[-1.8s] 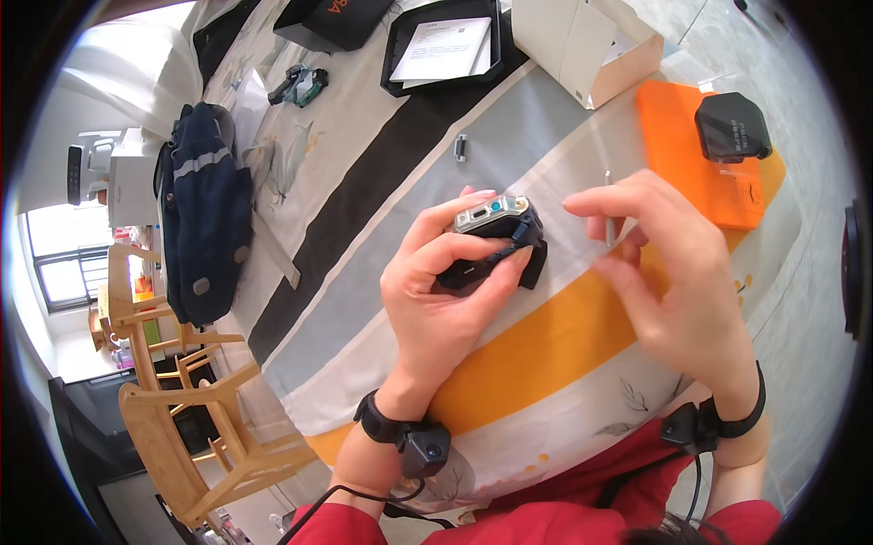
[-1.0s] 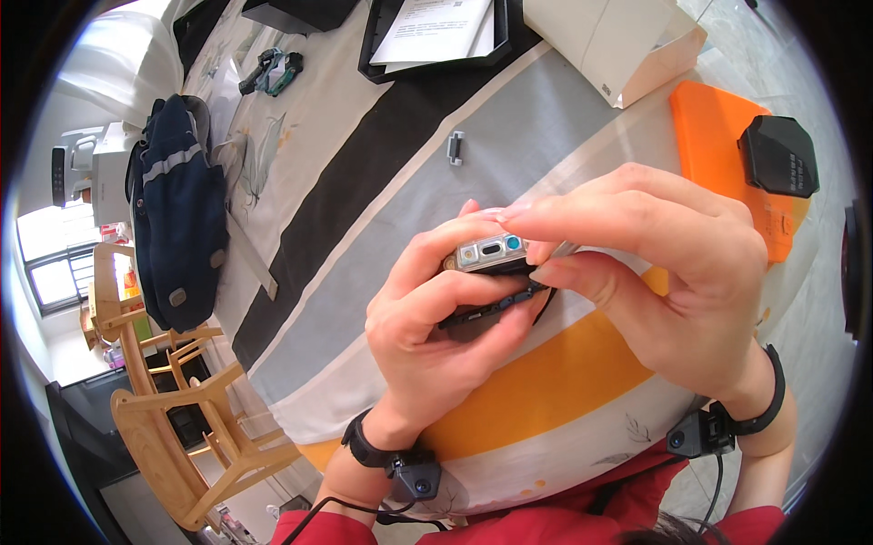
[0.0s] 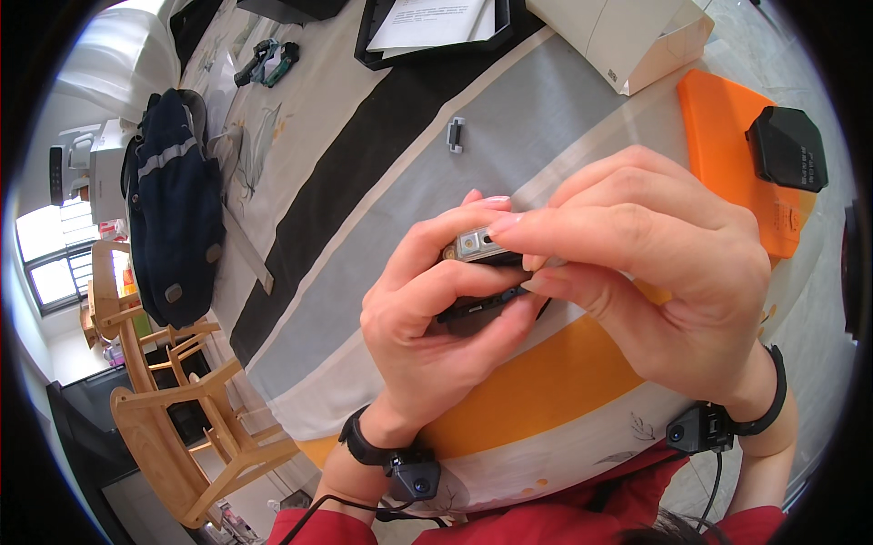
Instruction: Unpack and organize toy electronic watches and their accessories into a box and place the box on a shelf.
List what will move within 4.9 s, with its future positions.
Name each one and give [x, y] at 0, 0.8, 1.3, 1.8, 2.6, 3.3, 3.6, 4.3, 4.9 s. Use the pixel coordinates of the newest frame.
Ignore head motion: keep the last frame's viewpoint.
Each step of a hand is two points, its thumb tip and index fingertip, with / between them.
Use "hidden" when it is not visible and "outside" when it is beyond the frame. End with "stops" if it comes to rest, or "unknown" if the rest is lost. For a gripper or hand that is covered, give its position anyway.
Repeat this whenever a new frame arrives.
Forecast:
blue and silver toy watch: [483, 263] [471, 262] [472, 263] [472, 257] [475, 253] [474, 261] [491, 261] [481, 251] [474, 237]
right hand: [538, 282]/[520, 231] [532, 276]/[496, 224] [525, 268]/[483, 222] [528, 272]/[490, 228] [541, 287]/[487, 236] [536, 291]/[496, 238] [545, 230]/[527, 205] [547, 246]/[513, 205] [533, 242]/[511, 207]

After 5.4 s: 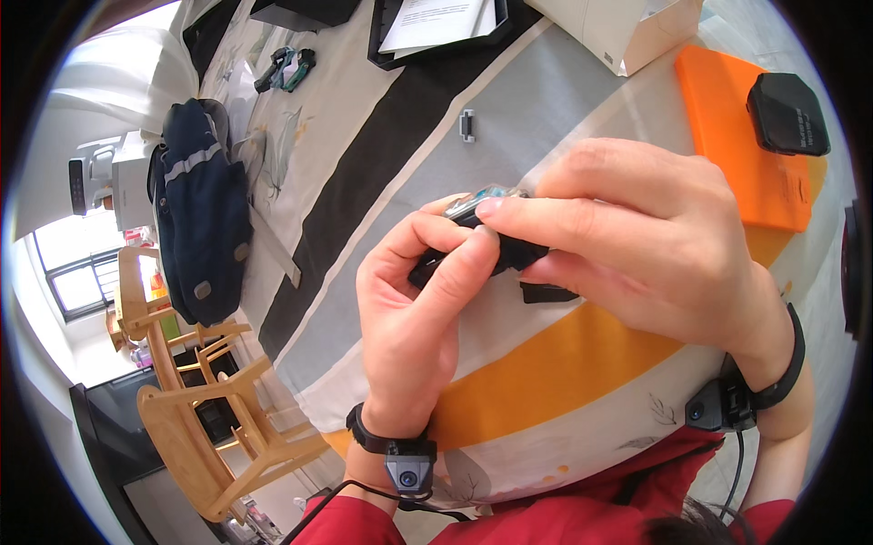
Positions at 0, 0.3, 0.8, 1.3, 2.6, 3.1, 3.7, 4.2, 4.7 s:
blue and silver toy watch: [480, 234] [488, 236] [497, 242] [488, 244] [488, 238] stops
left hand: [477, 252]/[471, 252] [490, 256]/[480, 249] [511, 297]/[490, 266] [519, 306]/[493, 274] [516, 298]/[492, 274] [522, 289]/[504, 259] [528, 277]/[516, 247] [525, 276]/[518, 249] [516, 273]/[508, 253]
right hand: [550, 262]/[505, 208] [549, 260]/[518, 206] [551, 258]/[529, 206] [574, 251]/[527, 218] [579, 252]/[537, 214] [583, 254]/[538, 215] [582, 258]/[541, 217] [592, 294]/[549, 229] [586, 258]/[510, 212]

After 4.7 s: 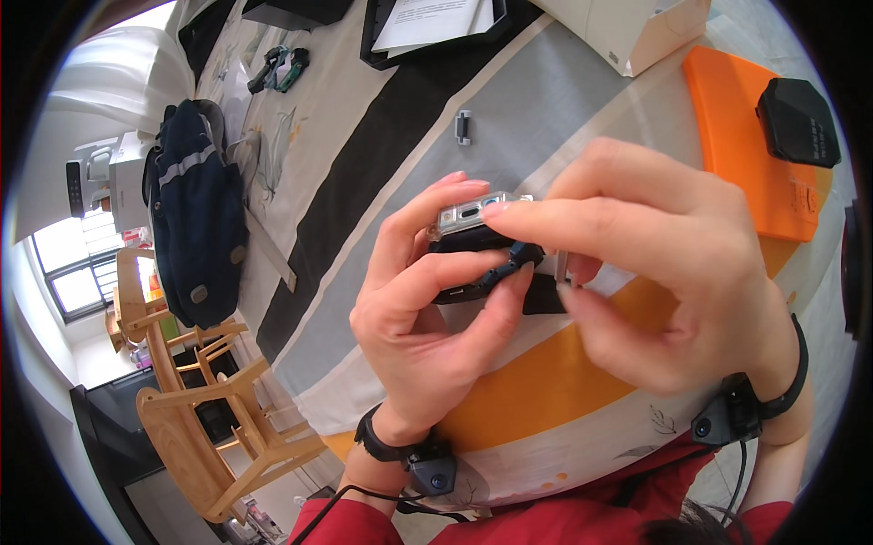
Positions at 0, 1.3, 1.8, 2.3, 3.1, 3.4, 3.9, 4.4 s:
blue and silver toy watch: [484, 243] [501, 259] [497, 255] [492, 255] [494, 250] [487, 248] [483, 242] [491, 245]
small metal screwdriver tool: [561, 264] hidden hidden hidden hidden hidden [556, 184] [556, 215]
left hand: [517, 280]/[509, 260] [529, 291]/[525, 271] [524, 290]/[525, 267] [523, 287]/[525, 267] [529, 279]/[523, 267] [522, 282]/[520, 268] [518, 291]/[499, 272] [512, 301]/[506, 275]

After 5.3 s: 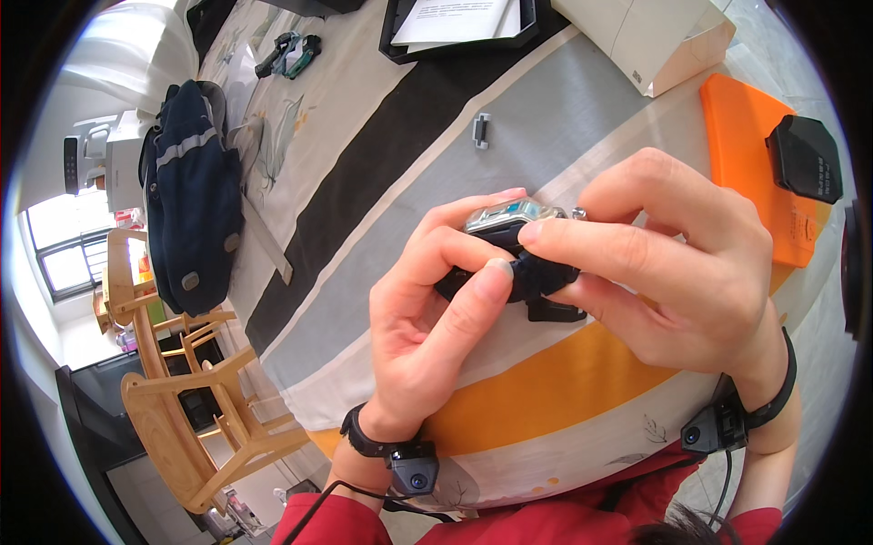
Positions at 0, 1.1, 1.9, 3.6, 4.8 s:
blue and silver toy watch: [511, 245] [534, 259] [535, 263] [460, 292] [474, 431]
small metal screwdriver tool: [580, 217] [597, 241] [593, 244] hidden hidden
left hand: [498, 284]/[516, 275] [502, 295]/[503, 250] [499, 303]/[503, 259] [377, 344]/[388, 299] [280, 540]/[493, 431]
right hand: [577, 274]/[544, 230] [573, 280]/[551, 225] [574, 285]/[549, 234] [541, 332]/[515, 229] [538, 424]/[516, 343]

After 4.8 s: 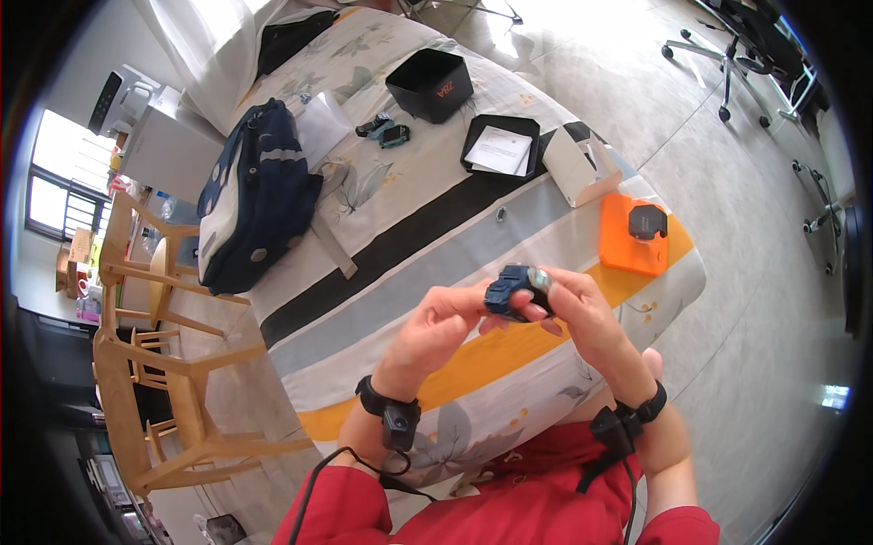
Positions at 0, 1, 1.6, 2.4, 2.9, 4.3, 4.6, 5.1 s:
blue and silver toy watch: [516, 292] [503, 322] [516, 324] [503, 340] [516, 352] [568, 370] [456, 280] [434, 273]
small metal screwdriver tool: hidden hidden hidden [557, 344] [565, 369] [614, 377] hidden hidden
left hand: [456, 320]/[520, 297] [511, 337]/[508, 289] [509, 342]/[518, 302] [508, 366]/[499, 287] [517, 379]/[501, 303] [533, 374]/[543, 309] [441, 283]/[444, 253] [409, 213]/[414, 205]
right hand: [532, 303]/[519, 283] [519, 338]/[526, 304] [539, 339]/[546, 307] [524, 356]/[523, 316] [534, 364]/[534, 332] [573, 375]/[584, 345] [612, 304]/[604, 282] [587, 302]/[584, 275]

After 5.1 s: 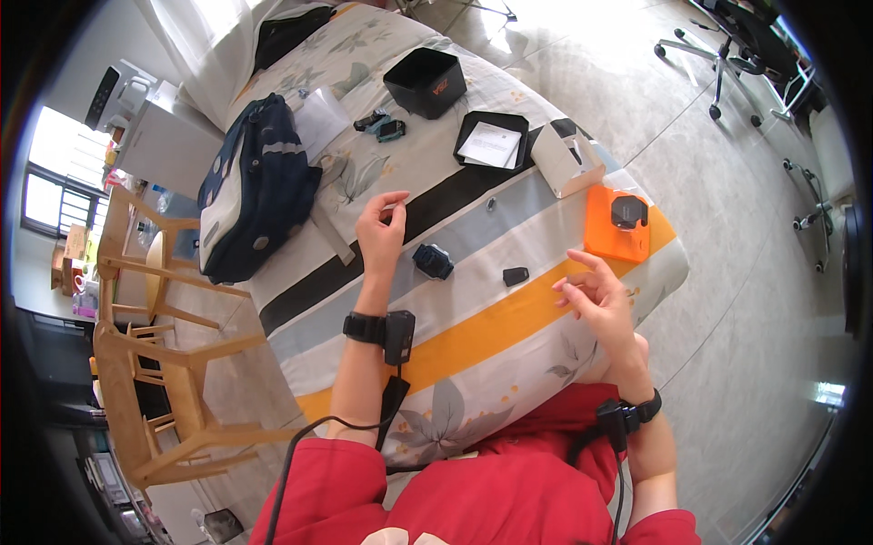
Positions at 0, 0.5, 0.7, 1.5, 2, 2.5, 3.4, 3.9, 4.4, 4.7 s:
white cardboard accessory box: [566, 159] [566, 159] [566, 159] [505, 249] [529, 256] [549, 259] [536, 265] [540, 263] [528, 259] [527, 256]
left hand: [403, 203]/[408, 195] [408, 201]/[414, 197] [407, 201]/[414, 197] [487, 260]/[471, 193] [497, 257]/[496, 203] [516, 269]/[519, 218] [512, 255]/[512, 213] [508, 257]/[499, 203] [501, 257]/[485, 191] [502, 259]/[488, 189]
right hand: [572, 285]/[570, 261] [552, 257]/[556, 258] [572, 188]/[577, 183] [530, 320]/[523, 321] [528, 353]/[526, 346] [533, 267]/[533, 259] [534, 289]/[533, 271] [527, 279]/[558, 231] [517, 274]/[561, 206] [513, 265]/[547, 203]

